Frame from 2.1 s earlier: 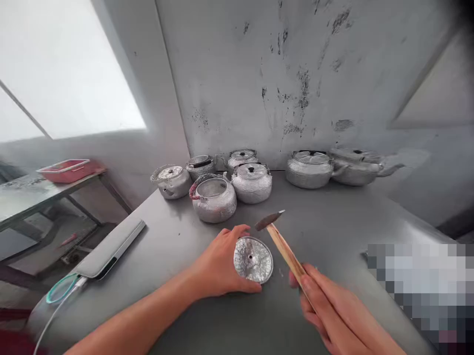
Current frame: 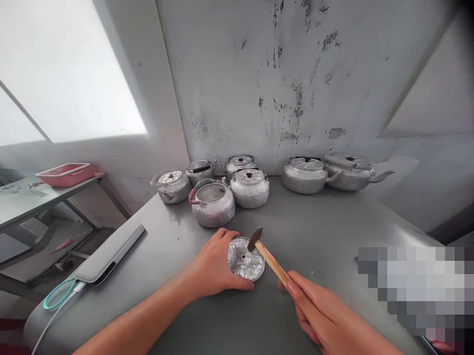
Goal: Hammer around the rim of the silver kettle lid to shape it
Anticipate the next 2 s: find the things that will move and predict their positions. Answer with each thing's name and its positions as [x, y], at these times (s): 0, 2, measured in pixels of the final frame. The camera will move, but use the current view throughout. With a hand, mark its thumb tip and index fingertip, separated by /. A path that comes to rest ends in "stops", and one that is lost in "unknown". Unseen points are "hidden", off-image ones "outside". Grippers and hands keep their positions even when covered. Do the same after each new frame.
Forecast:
round silver kettle lid: [246, 259] [242, 250]
left hand: [254, 287]/[243, 235] [243, 239]/[241, 237]
right hand: [287, 283]/[296, 316] [281, 280]/[276, 300]

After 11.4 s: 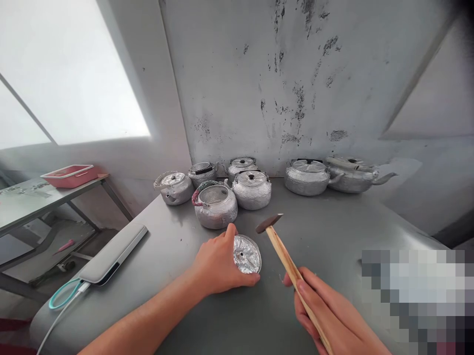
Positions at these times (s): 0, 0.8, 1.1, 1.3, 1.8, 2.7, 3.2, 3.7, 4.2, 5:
round silver kettle lid: [245, 255] [259, 239] [268, 244] [265, 245] [265, 236] [262, 239] [262, 241] [260, 242] [261, 241] [262, 254]
wooden-handled hammer: [289, 264] [307, 270] [318, 273] [314, 270] [314, 265] [309, 271] stops
left hand: [256, 277]/[237, 243] [246, 238]/[257, 231] [255, 255]/[271, 261] [249, 250]/[268, 254] [257, 249]/[266, 234] [265, 251]/[267, 232] [267, 257]/[268, 235] [265, 256]/[264, 234] [267, 259]/[265, 232] [245, 253]/[262, 258]
right hand: [298, 273]/[289, 291] [290, 235]/[286, 231] [296, 236]/[293, 248] [285, 244]/[286, 244] [282, 243]/[285, 239] [276, 247]/[277, 246] [274, 251]/[276, 251] [274, 250]/[277, 252] [274, 250]/[276, 251] [277, 249]/[281, 246]

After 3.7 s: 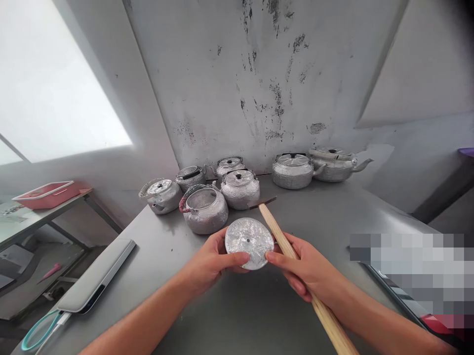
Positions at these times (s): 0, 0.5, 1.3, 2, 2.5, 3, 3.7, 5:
round silver kettle lid: [249, 243] [249, 242] [251, 255] [260, 268] [256, 266] [255, 268] [255, 272] [247, 259]
wooden-handled hammer: [296, 266] [297, 266] [299, 266] [301, 266] [299, 268] [296, 268] [293, 266] [285, 249]
left hand: [253, 257]/[252, 234] [255, 260]/[253, 231] [235, 256]/[252, 260] [254, 254]/[255, 259] [249, 240]/[248, 260] [245, 243]/[231, 262] [250, 256]/[252, 260] [258, 289]/[244, 236]
right hand: [263, 249]/[267, 251] [263, 250]/[266, 250] [265, 247]/[270, 244] [266, 247]/[273, 242] [264, 250]/[271, 243] [263, 259]/[269, 245] [262, 261]/[266, 247] [287, 262]/[295, 275]

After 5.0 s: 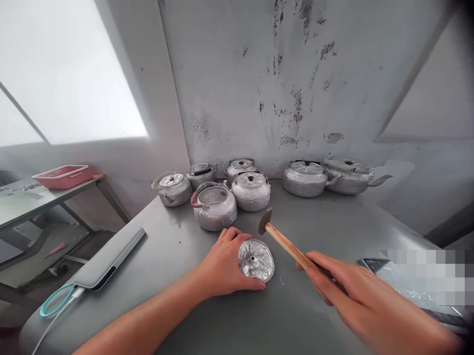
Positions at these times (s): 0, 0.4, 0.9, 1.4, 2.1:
wooden-handled hammer: [298, 255] [278, 272] [280, 268] [278, 271] [280, 268]
left hand: [266, 291]/[253, 238] [264, 289]/[250, 228] stops
right hand: [300, 268]/[306, 282] [285, 287]/[287, 307] [287, 285]/[287, 305] [285, 284]/[292, 309] [282, 285]/[298, 308]

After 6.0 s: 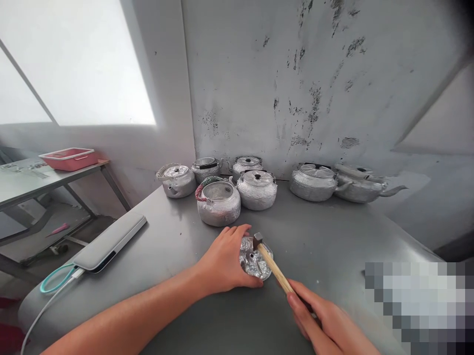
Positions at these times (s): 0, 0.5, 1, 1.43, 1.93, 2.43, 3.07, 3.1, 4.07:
round silver kettle lid: [256, 259] [256, 260] [256, 259] [256, 260] [254, 256] [254, 255] [253, 253] [254, 253] [246, 247]
wooden-handled hammer: hidden hidden [281, 274] [280, 274] [280, 273] [297, 269] [287, 278] [288, 278] hidden
left hand: [263, 287]/[252, 227] [263, 287]/[252, 228] [264, 287]/[252, 228] [264, 286]/[253, 228] [256, 286]/[256, 231] [255, 280]/[254, 228] [261, 279]/[256, 231] [260, 278]/[256, 231] [255, 272]/[253, 226]

